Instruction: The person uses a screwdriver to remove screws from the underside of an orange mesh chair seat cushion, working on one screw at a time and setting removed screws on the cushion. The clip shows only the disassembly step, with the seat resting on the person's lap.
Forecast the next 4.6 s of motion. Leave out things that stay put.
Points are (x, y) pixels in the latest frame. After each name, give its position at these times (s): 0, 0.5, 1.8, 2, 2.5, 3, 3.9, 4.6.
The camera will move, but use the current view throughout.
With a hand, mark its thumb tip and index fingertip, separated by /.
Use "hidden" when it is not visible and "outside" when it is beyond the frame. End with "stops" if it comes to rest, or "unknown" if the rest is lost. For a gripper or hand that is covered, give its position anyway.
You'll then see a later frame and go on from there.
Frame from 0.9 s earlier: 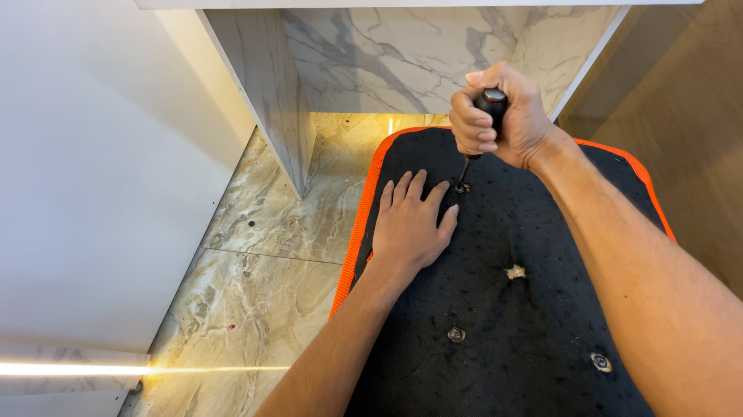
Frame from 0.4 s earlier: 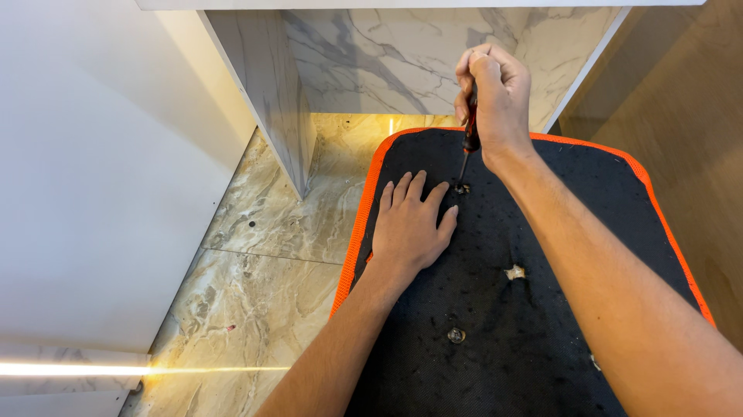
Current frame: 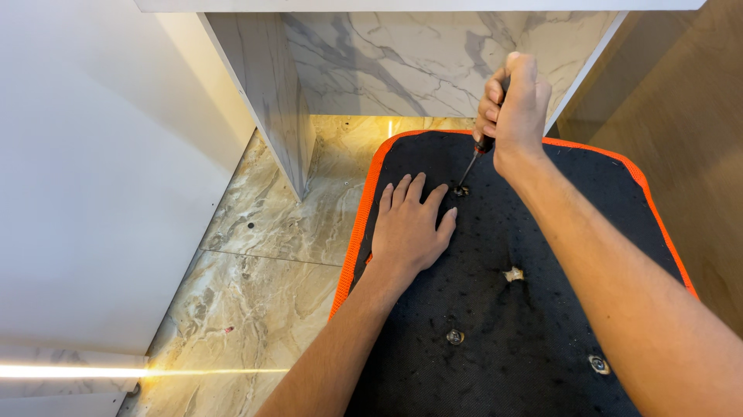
black and red screwdriver: (488, 130) (490, 133) (515, 144) (581, 171) (586, 212) (565, 218) (661, 235) outside
left hand: (452, 212)/(441, 184) (452, 212)/(440, 184) (449, 209)/(437, 180) (446, 208)/(434, 179) (471, 241)/(454, 200) (546, 347)/(516, 257) (589, 343)/(578, 283) (605, 373)/(611, 361)
right hand: (514, 53)/(501, 92) (500, 66)/(511, 103) (506, 103)/(505, 133) (610, 124)/(583, 150) (648, 177)/(606, 177) (595, 185)/(561, 181) (706, 203)/(680, 199) outside

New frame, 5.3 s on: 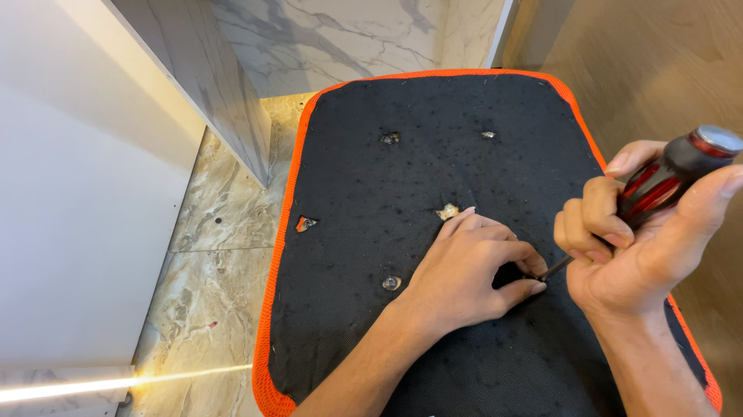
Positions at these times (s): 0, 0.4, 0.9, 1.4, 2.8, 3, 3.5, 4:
black and red screwdriver: (627, 211) (621, 213) (587, 178) (623, 187) (615, 179) (614, 186) (616, 182) (596, 181)
left hand: (538, 294)/(537, 275) (540, 289)/(533, 270) (541, 284)/(530, 266) (546, 285)/(534, 265) (530, 267)/(527, 254) (525, 267)/(520, 251) (521, 269)/(526, 246) (499, 246)/(515, 218)
right hand: outside/(611, 188) outside/(603, 201) (656, 133)/(600, 103) (719, 154)/(639, 126) (716, 164)/(628, 109) (711, 180)/(628, 116) (700, 173)/(614, 125) (646, 172)/(578, 143)

